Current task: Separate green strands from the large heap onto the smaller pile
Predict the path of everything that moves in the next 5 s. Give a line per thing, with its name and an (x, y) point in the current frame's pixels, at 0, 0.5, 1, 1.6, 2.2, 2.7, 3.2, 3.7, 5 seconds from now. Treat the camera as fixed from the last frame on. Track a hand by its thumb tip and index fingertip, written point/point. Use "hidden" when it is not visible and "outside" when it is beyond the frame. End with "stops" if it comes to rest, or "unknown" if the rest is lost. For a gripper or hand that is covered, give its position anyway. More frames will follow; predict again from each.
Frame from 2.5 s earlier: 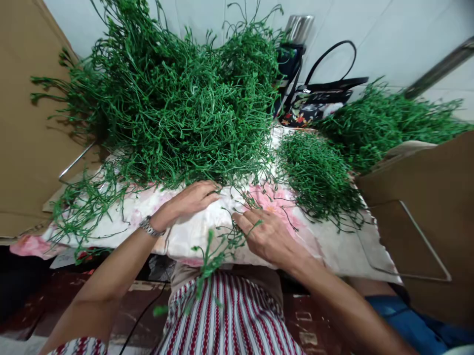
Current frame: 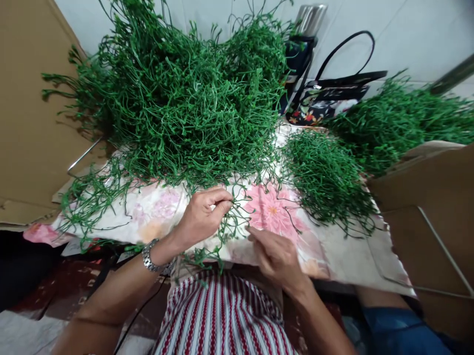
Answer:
branched green sprig with long stem: (215, 242) (211, 253) (196, 267) (201, 245) (192, 251) (188, 258) (198, 231) (211, 227) (210, 236)
small bunch of short green strands: hidden hidden hidden (248, 223) (249, 231) (243, 262) (337, 190) hidden hidden
left hand: (229, 201)/(232, 208) (242, 215)/(242, 225) (228, 242)/(224, 257) (243, 213)/(244, 219) (236, 227)/(237, 232) (233, 260)/(222, 259) (217, 214)/(210, 219) (233, 209)/(226, 215) (240, 198)/(231, 204)
right hand: (260, 240)/(247, 229) (245, 219)/(241, 207) (244, 252)/(247, 261) (233, 227)/(233, 216) (239, 234)/(243, 236) (238, 268)/(246, 275) (321, 191)/(316, 188) (244, 223)/(246, 224) (239, 219)/(235, 225)

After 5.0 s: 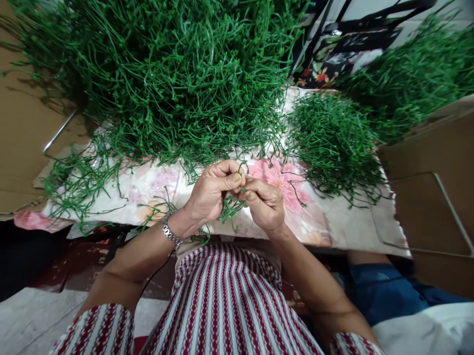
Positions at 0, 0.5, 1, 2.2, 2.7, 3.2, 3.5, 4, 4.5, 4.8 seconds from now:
branched green sprig with long stem: (215, 215) (207, 210) (195, 223) (187, 223) (190, 226) (184, 211) (191, 209) (188, 206) stops
small bunch of short green strands: hidden hidden (246, 192) (253, 202) (256, 260) (310, 206) (293, 201) (240, 194) (240, 198) (244, 206)
left hand: (247, 172)/(236, 179) (244, 175)/(240, 181) (234, 195)/(238, 191) (237, 203)/(239, 209) (217, 240)/(218, 252) (212, 218)/(208, 234) (230, 191)/(228, 197) (236, 185)/(228, 188) (229, 187)/(229, 191) (231, 191)/(232, 197)
right hand: (246, 195)/(241, 202) (256, 173)/(251, 175) (240, 199)/(235, 195) (241, 205)/(236, 203) (255, 241)/(258, 251) (295, 213)/(291, 219) (282, 201)/(278, 205) (233, 196)/(231, 189) (232, 197)/(240, 207) (235, 202)/(247, 215)

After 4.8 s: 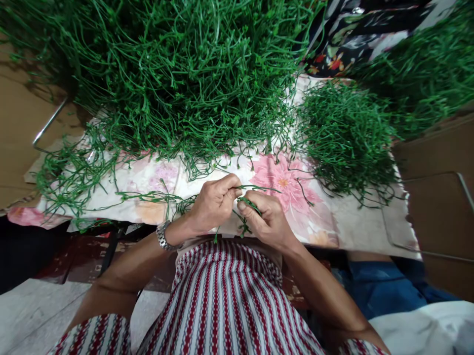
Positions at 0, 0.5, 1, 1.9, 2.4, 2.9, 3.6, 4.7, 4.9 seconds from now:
branched green sprig with long stem: (189, 205) (188, 201) (193, 206) (189, 198) (190, 200) (167, 189) (204, 198) (259, 181) (253, 183)
small bunch of short green strands: (250, 206) (256, 208) (262, 237) (251, 207) (251, 196) (254, 251) hidden hidden hidden
left hand: (236, 189)/(236, 196) (249, 195)/(242, 201) (252, 239)/(231, 235) (247, 183)/(235, 198) (243, 185)/(243, 192) (211, 152)/(209, 166) (251, 178)/(257, 175) (236, 203)/(238, 192) (234, 202)/(236, 198)
right hand: (240, 202)/(252, 216) (248, 206)/(258, 218) (256, 235)/(262, 245) (243, 209)/(243, 210) (243, 197)/(238, 190) (246, 233)/(243, 244) (291, 181)/(297, 151) (267, 172)/(260, 172) (263, 173)/(257, 168)

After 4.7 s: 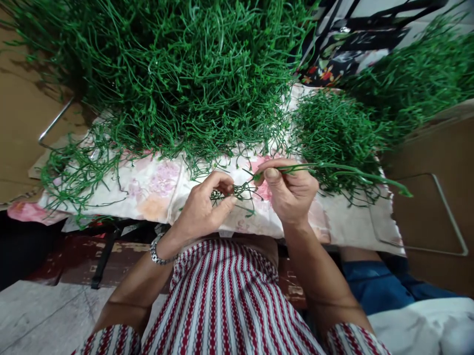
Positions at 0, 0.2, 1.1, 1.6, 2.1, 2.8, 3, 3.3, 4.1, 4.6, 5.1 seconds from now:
branched green sprig with long stem: (258, 177) (253, 180) (232, 185) (234, 230) (219, 187) (209, 201) (221, 193) (236, 226) (226, 191) (234, 222) (211, 190)
small bunch of short green strands: hidden hidden hidden hidden (236, 196) (231, 209) (233, 205) (231, 223) (234, 201) (231, 219) (273, 184)
left hand: (237, 198)/(239, 188) (235, 198)/(236, 194) (227, 199)/(227, 202) (221, 223)/(223, 231) (224, 199)/(225, 197) (227, 204)/(220, 203) (223, 205)/(222, 202) (217, 218)/(217, 228) (219, 206)/(218, 206) (222, 220)/(215, 228) (220, 194)/(216, 198)
right hand: (265, 169)/(259, 169) (262, 169)/(256, 165) (235, 199)/(228, 198) (236, 227)/(242, 234) (234, 186)/(230, 195) (222, 209)/(231, 220) (223, 208)/(230, 216) (228, 223)/(234, 230) (225, 202)/(233, 211) (227, 220)/(238, 227) (271, 176)/(262, 182)

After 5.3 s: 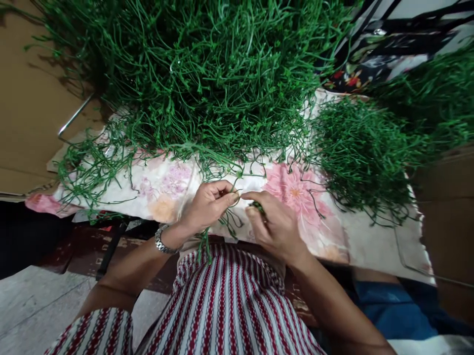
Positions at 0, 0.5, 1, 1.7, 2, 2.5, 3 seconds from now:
branched green sprig with long stem: (230, 187) (230, 189) (225, 189) (228, 186) (236, 212) (241, 223) (238, 192)
small bunch of short green strands: (257, 208) (246, 212) (242, 209) (251, 209) (248, 228) (253, 240) (265, 212)
left hand: (238, 194)/(233, 199) (238, 191)/(234, 198) (238, 194)/(236, 194) (243, 189)/(241, 197) (259, 209)/(245, 215) (268, 227)/(249, 233) (257, 188)/(254, 195)
right hand: (254, 206)/(249, 196) (233, 209)/(238, 192) (236, 211)/(235, 192) (239, 211)/(237, 216) (244, 229)/(234, 231) (257, 241)/(242, 238) (255, 212)/(252, 220)

